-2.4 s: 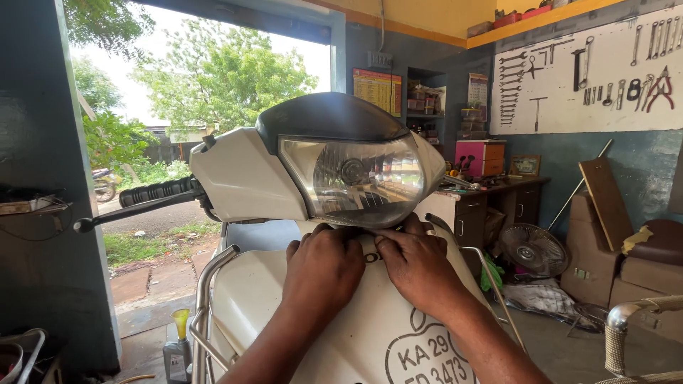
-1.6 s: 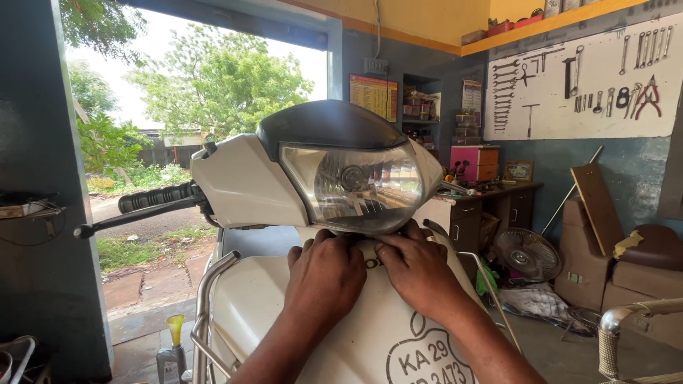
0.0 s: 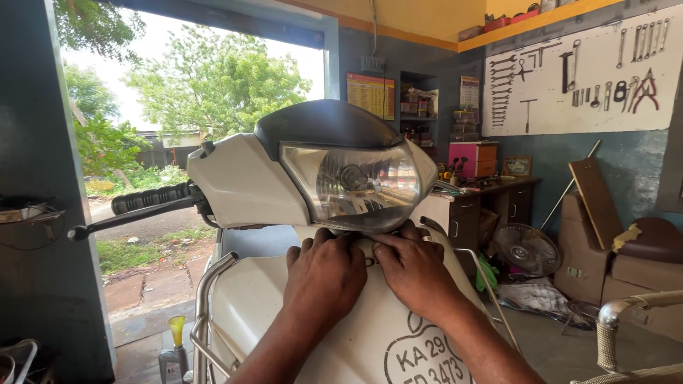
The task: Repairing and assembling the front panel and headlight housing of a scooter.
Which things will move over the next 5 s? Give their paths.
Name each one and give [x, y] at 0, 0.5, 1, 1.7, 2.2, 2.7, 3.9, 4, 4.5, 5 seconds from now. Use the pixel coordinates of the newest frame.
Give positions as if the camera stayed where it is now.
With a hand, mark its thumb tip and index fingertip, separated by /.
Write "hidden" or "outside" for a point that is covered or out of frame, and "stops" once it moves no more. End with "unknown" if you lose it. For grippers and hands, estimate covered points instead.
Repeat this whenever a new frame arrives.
white scooter front panel: [374, 323] [371, 327] [372, 327] [364, 331] [351, 295] [354, 294] [374, 274] [373, 269] [371, 276] [367, 314]
left hand: [353, 252]/[352, 247] [354, 252]/[352, 247] [354, 254]/[353, 248] [347, 250]/[349, 242] [351, 235]/[341, 229] [354, 239]/[345, 235] [354, 241]/[346, 233] [354, 239]/[348, 231] [355, 240]/[346, 233] [351, 258]/[349, 251]
right hand: [380, 249]/[369, 234] [385, 250]/[371, 234] [386, 252]/[375, 235] [389, 250]/[378, 233] [370, 267]/[373, 237] [360, 260]/[364, 238] [366, 243]/[372, 223] [366, 240]/[372, 218] [364, 243]/[373, 226] [367, 268]/[406, 242]

